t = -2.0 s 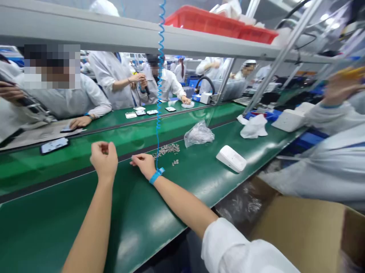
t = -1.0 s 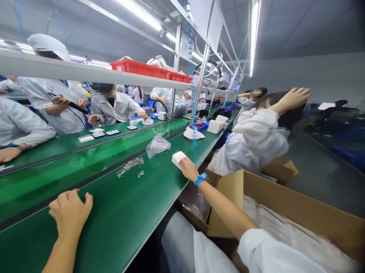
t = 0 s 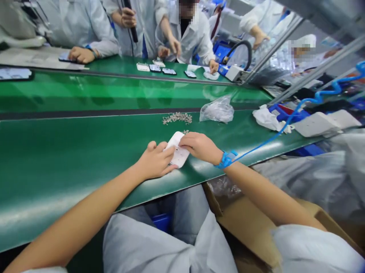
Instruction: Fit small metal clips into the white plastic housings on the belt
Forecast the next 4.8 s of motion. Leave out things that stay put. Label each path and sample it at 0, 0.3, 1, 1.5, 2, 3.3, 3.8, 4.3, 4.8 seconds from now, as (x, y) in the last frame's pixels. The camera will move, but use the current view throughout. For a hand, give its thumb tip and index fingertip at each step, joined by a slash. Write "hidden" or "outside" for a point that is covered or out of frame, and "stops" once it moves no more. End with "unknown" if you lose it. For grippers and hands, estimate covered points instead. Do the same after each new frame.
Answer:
white plastic housing: (177, 149) (166, 141) (165, 142) (164, 142) (165, 143) (165, 143) (161, 146) (114, 143) (37, 155)
left hand: (176, 165)/(171, 155) (168, 151)/(163, 147) (168, 151)/(165, 149) (168, 153)/(165, 149) (170, 155)/(166, 147) (171, 156)/(165, 148) (174, 157)/(163, 150) (111, 150)/(109, 158) (80, 139)/(70, 138)
right hand: (183, 145)/(179, 148) (169, 136)/(166, 139) (163, 135)/(162, 139) (165, 136)/(162, 139) (166, 137)/(163, 139) (164, 135)/(164, 133) (158, 136)/(162, 137) (168, 139)/(169, 144) (160, 138)/(163, 141)

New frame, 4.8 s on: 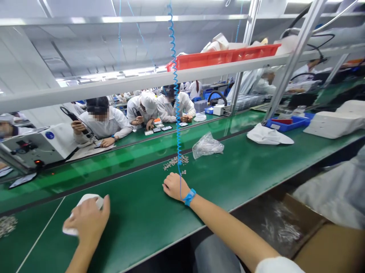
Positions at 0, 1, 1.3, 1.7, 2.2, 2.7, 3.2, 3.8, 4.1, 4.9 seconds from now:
left hand: (107, 197)/(102, 198) (160, 177)/(160, 171) (160, 177)/(160, 177) stops
right hand: (163, 183)/(167, 185) (164, 171)/(164, 173) (162, 173)/(162, 175) stops

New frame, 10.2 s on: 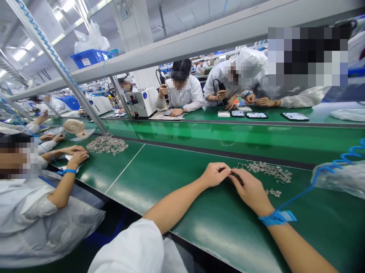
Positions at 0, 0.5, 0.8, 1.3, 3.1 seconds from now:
white plastic housing: hidden hidden hidden outside (293, 239)
left hand: (231, 170)/(230, 175) (230, 173)/(228, 175) (234, 175)/(231, 179) (247, 196)/(248, 196) unknown
right hand: (231, 175)/(229, 171) (235, 174)/(232, 172) (244, 171)/(238, 172) outside (295, 224)/(289, 225)

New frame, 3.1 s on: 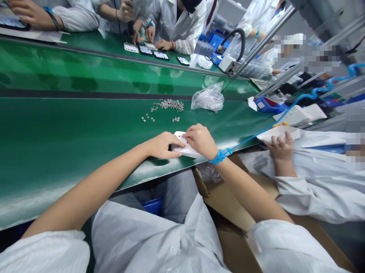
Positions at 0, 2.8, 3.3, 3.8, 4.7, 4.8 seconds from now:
white plastic housing: (278, 134) (278, 134) (278, 134) (278, 134) (212, 124) (207, 121)
right hand: (185, 136)/(183, 139) (184, 126)/(184, 126) (183, 129)/(183, 130) (182, 128)/(182, 131) (213, 134)/(219, 131) (195, 137)/(200, 133)

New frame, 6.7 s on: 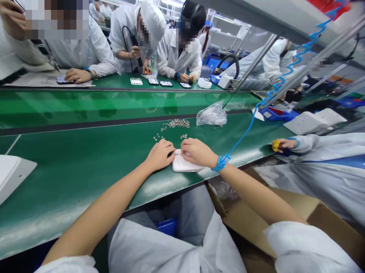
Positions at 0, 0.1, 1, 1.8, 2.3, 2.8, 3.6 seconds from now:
white plastic housing: (187, 161) (187, 160) (188, 161) (188, 160) (185, 162) (184, 161) (193, 165)
right hand: (182, 152)/(183, 154) (183, 153)/(183, 154) (188, 160)/(184, 161) (188, 161)/(183, 162) (191, 159)/(185, 152) (186, 154)/(186, 153) (210, 143)/(209, 144)

